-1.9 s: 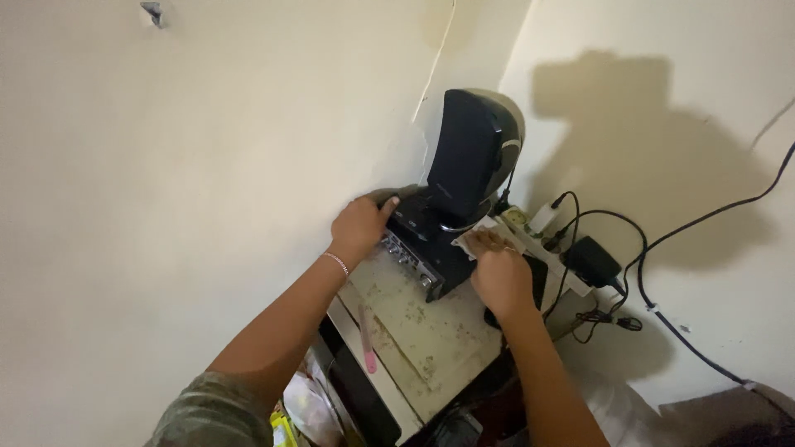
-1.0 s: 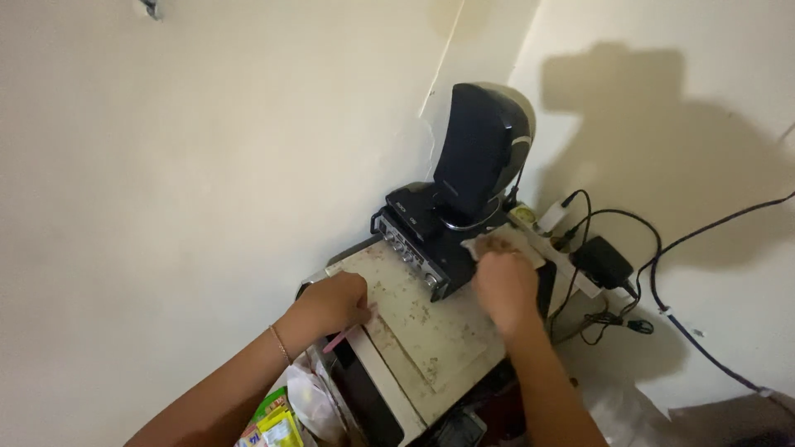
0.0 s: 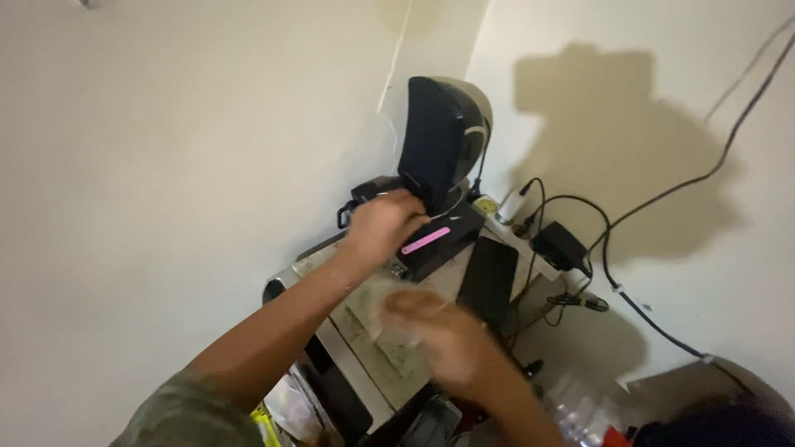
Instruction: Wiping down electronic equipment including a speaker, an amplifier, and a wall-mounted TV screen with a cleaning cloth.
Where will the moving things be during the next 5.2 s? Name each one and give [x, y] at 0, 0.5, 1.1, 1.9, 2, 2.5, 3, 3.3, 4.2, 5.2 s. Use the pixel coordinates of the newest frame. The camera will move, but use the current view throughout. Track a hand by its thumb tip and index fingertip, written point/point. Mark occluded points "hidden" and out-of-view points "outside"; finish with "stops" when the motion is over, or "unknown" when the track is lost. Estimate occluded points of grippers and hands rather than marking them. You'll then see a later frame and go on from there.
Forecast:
white cleaning cloth: [400, 317] [321, 254] [336, 265] [305, 258] [308, 246] [308, 297] [316, 385] [267, 326] [283, 340] [328, 372]
left hand: [426, 221]/[419, 214] [276, 249]/[277, 243] [282, 245]/[281, 247] [251, 239]/[283, 251] [251, 240]/[281, 252] [244, 246]/[271, 244] [219, 320]/[227, 311] [259, 363]/[245, 337] [294, 351]/[281, 340] [359, 392]/[316, 359]
right hand: [430, 340]/[384, 313] [293, 293]/[304, 255] [336, 298]/[325, 260] [296, 283]/[294, 248] [289, 271]/[285, 236] [307, 338]/[293, 306] [335, 432]/[304, 400] [275, 348]/[253, 312] [322, 280]/[304, 256] [324, 273]/[312, 251]

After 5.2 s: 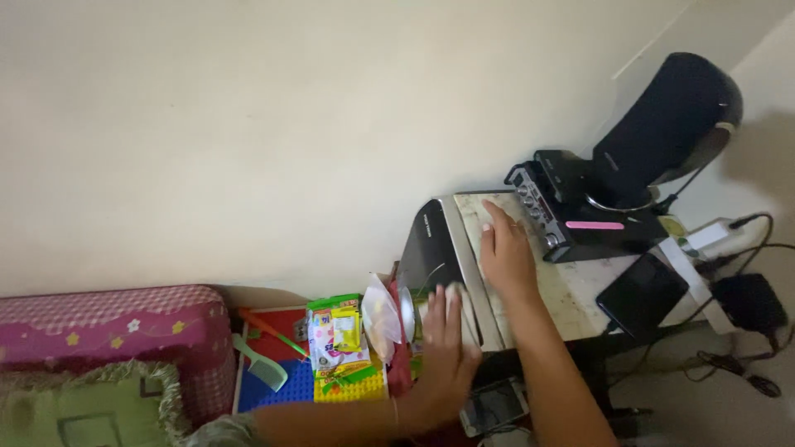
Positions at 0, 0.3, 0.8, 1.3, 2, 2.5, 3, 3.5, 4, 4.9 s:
white cleaning cloth: [457, 310] [423, 219] [441, 197] [457, 305] [438, 198] [436, 206] [470, 269] [465, 317] [442, 203] [470, 312]
left hand: [475, 343]/[452, 294] [431, 227]/[410, 204] [442, 209]/[432, 181] [490, 360]/[502, 312] [467, 228]/[464, 192] [473, 244]/[465, 200] [510, 335]/[519, 284] [453, 256]/[464, 254] [423, 208]/[425, 193] [427, 206]/[426, 196]
right hand: [486, 227]/[485, 203] [492, 223]/[489, 196] [501, 231]/[499, 191] [513, 231]/[515, 193] [517, 233]/[521, 200] [513, 234]/[513, 203] [534, 233]/[538, 207] [455, 309]/[466, 275] [443, 206]/[452, 196] [452, 352]/[450, 307]

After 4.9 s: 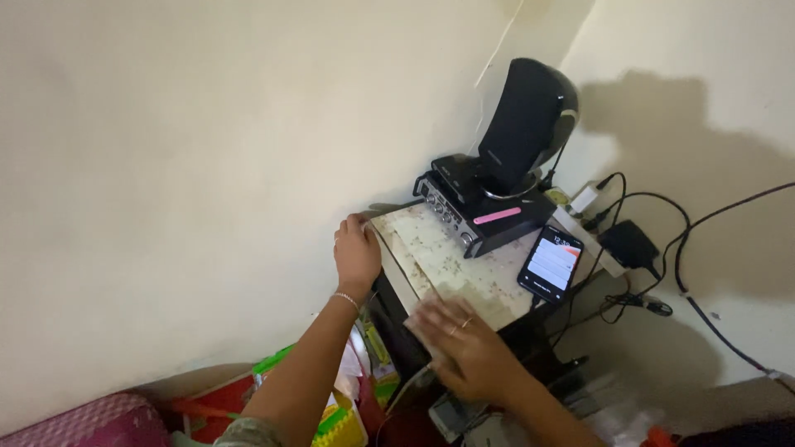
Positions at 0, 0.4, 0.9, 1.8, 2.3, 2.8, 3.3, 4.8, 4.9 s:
white cleaning cloth: [437, 315] [484, 289] [437, 314] [465, 364] outside hidden outside outside outside
right hand: [432, 358]/[418, 316] [460, 310]/[467, 270] [391, 365]/[409, 305] outside/[422, 368] outside unknown

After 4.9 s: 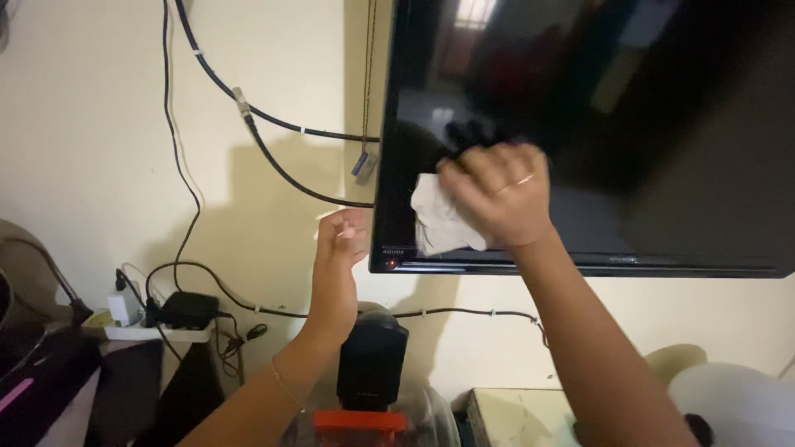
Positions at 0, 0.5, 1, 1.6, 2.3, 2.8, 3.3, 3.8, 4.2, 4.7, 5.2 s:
white cleaning cloth: [450, 215] [446, 214] [582, 5] [444, 76] [445, 64] [447, 61] [437, 122] outside [410, 131] [423, 279] [704, 250]
left hand: [349, 229]/[361, 217] [430, 272]/[430, 216] [380, 259]/[366, 212] [383, 285]/[364, 213] [364, 258]/[366, 220] [364, 251]/[367, 220] [363, 254]/[368, 220] [362, 255]/[371, 221] [353, 248]/[369, 238] [335, 249]/[362, 234] [361, 256]/[374, 231]
right hand: [461, 172]/[451, 169] [448, 245]/[435, 212] [523, 68]/outside [417, 133]/[415, 75] [417, 128]/[398, 70] [418, 113]/[406, 62] [413, 165]/[397, 122] outside [376, 179]/[371, 124] [407, 289]/[398, 266] [677, 252]/[715, 239]

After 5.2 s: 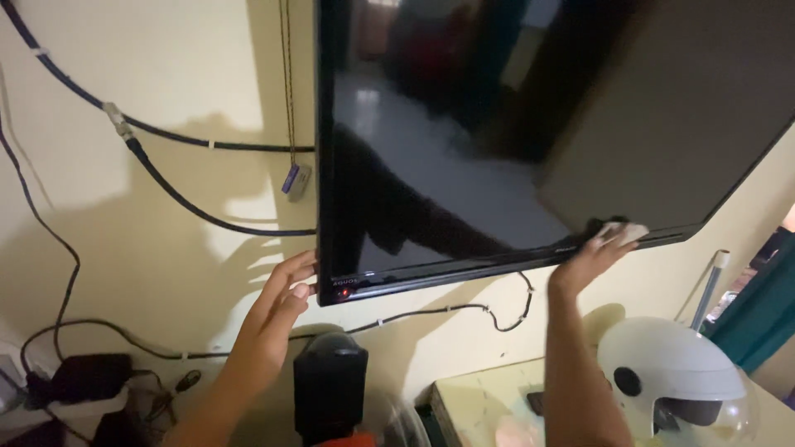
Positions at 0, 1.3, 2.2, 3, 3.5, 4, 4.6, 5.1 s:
white cleaning cloth: [621, 233] [597, 238] [352, 300] [355, 218] [358, 148] [382, 236] [714, 202] outside
left hand: [301, 287]/[313, 255] [307, 296]/[317, 264] [248, 283]/[304, 272] [201, 297]/[235, 278] [257, 276]/[294, 255] [309, 301]/[300, 248] [360, 348]/[347, 273] [357, 345]/[334, 267]
right hand: [601, 238]/[628, 223] [567, 244]/[597, 228] [340, 327]/[324, 304] outside [350, 210]/[311, 160] [375, 283]/[353, 253] [696, 193]/[722, 187] [519, 37]/outside

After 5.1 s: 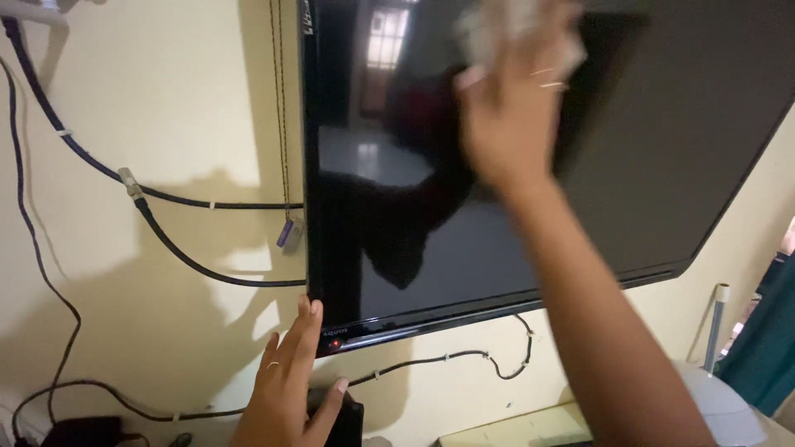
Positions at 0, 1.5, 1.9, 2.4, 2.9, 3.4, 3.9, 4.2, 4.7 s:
white cleaning cloth: [519, 35] [577, 31] [380, 70] [372, 264] [541, 213] [681, 171] [635, 135] [411, 187] [480, 174]
left hand: [341, 384]/[315, 304] [340, 380]/[306, 302] [338, 384]/[306, 299] [342, 389]/[316, 303] [341, 396]/[317, 304] [348, 402]/[333, 309] [351, 399]/[335, 314] [346, 396]/[328, 312] [347, 399]/[333, 308]
right hand: [475, 85]/[513, 23] [528, 42]/outside [350, 128]/[365, 67] [356, 307]/[338, 277] unknown

